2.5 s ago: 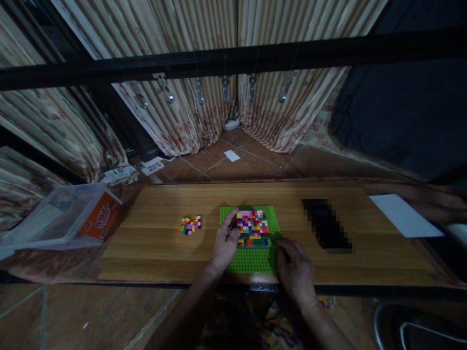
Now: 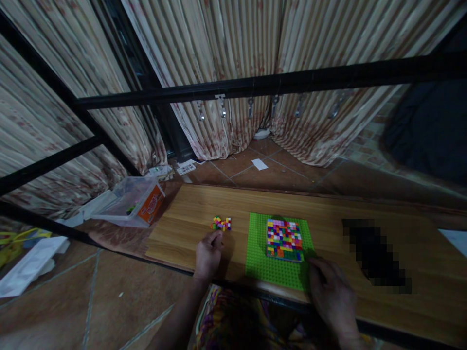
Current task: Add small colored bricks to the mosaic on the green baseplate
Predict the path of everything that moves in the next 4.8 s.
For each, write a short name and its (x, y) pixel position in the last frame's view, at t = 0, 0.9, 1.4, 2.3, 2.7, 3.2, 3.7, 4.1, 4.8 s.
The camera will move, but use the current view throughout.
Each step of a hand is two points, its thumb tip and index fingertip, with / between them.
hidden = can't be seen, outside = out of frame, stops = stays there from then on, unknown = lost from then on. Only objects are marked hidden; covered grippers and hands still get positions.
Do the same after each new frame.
small red brick: hidden hidden hidden hidden hidden (222, 234) (225, 243) (220, 241) hidden
left hand: (223, 237)/(225, 234) (253, 301)/(249, 307) (218, 237)/(221, 236) (213, 233)/(218, 223) (213, 231)/(215, 223) (221, 235)/(223, 237) (224, 245)/(225, 249) (220, 242)/(221, 249) (223, 245)/(223, 250)
right hand: (313, 269)/(309, 262) (252, 296)/(248, 297) (230, 234)/(226, 236) (227, 228)/(224, 221) (224, 228)/(222, 226) (222, 236)/(224, 234) (224, 246)/(224, 250) (230, 239)/(228, 242) (221, 243)/(220, 246)

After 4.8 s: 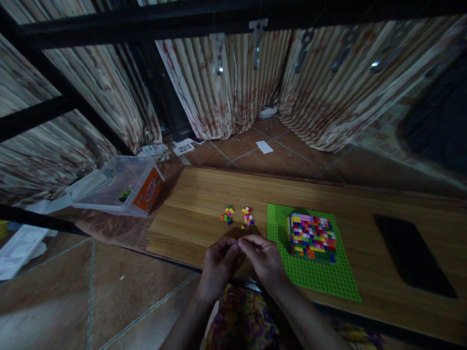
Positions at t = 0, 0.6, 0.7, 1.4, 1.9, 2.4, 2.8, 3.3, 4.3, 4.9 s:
left hand: (243, 245)/(240, 248) (231, 231)/(234, 230) (230, 230)/(234, 227) (230, 215)/(231, 210) (229, 215)/(233, 212) (243, 249)/(241, 247) (236, 254)/(235, 251) (232, 229)/(238, 225) (234, 233)/(233, 233) (239, 248)/(238, 251)
right hand: (239, 241)/(236, 243) (252, 229)/(243, 225) (252, 229)/(243, 223) (255, 232)/(246, 229) (253, 231)/(246, 228) (239, 247)/(237, 246) (243, 251)/(240, 253) (253, 227)/(245, 222) (233, 236)/(232, 230) (239, 249)/(238, 249)

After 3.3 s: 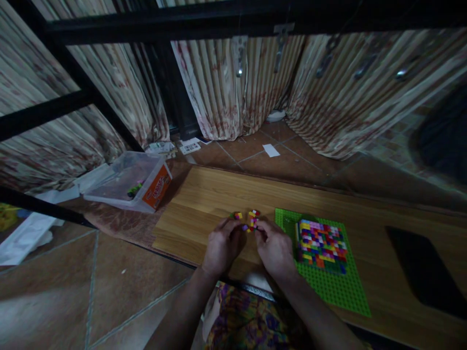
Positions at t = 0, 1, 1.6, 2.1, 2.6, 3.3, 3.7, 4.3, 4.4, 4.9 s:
left hand: (238, 231)/(245, 227) (243, 235)/(241, 236) (247, 251)/(246, 254) (235, 229)/(242, 226) (234, 228)/(241, 225) (241, 231)/(241, 228) (252, 257)/(248, 259) (239, 244)/(241, 244) (238, 240)/(242, 239) (237, 235)/(243, 229)
right hand: (260, 230)/(252, 225) (242, 239)/(240, 232) (248, 252)/(245, 252) (258, 230)/(250, 228) (260, 214)/(254, 212) (252, 227)/(247, 229) (249, 260)/(247, 259) (264, 243)/(257, 240) (264, 243)/(257, 237) (262, 233)/(256, 224)

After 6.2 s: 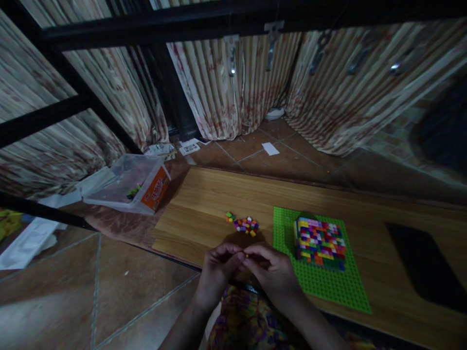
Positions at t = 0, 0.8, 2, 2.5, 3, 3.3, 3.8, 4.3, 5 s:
left hand: (247, 255)/(244, 255) (239, 238)/(244, 231) (244, 246)/(245, 240) (251, 260)/(250, 262) (248, 258)/(247, 261) (233, 237)/(238, 234) (236, 234)/(241, 227) (241, 238)/(246, 233) (235, 235)/(238, 230)
right hand: (245, 257)/(240, 257) (263, 234)/(255, 230) (256, 240)/(250, 242) (253, 262)/(249, 263) (257, 254)/(252, 253) (263, 232)/(256, 231) (251, 225)/(245, 227) stops

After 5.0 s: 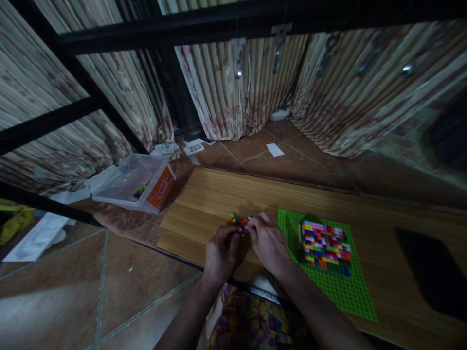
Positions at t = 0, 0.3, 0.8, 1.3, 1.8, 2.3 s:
pile of small colored bricks: (240, 222) (240, 222) (240, 222) (240, 222) (248, 228) (260, 230)
left hand: (238, 235)/(241, 231) (248, 252)/(247, 253) (248, 260)/(249, 264) (245, 238)/(250, 228) (231, 220)/(233, 205) (241, 227)/(243, 210)
right hand: (251, 228)/(247, 230) (252, 252)/(247, 254) (255, 260)/(249, 263) (262, 235)/(255, 228) (267, 228)/(254, 215) (265, 232)/(251, 219)

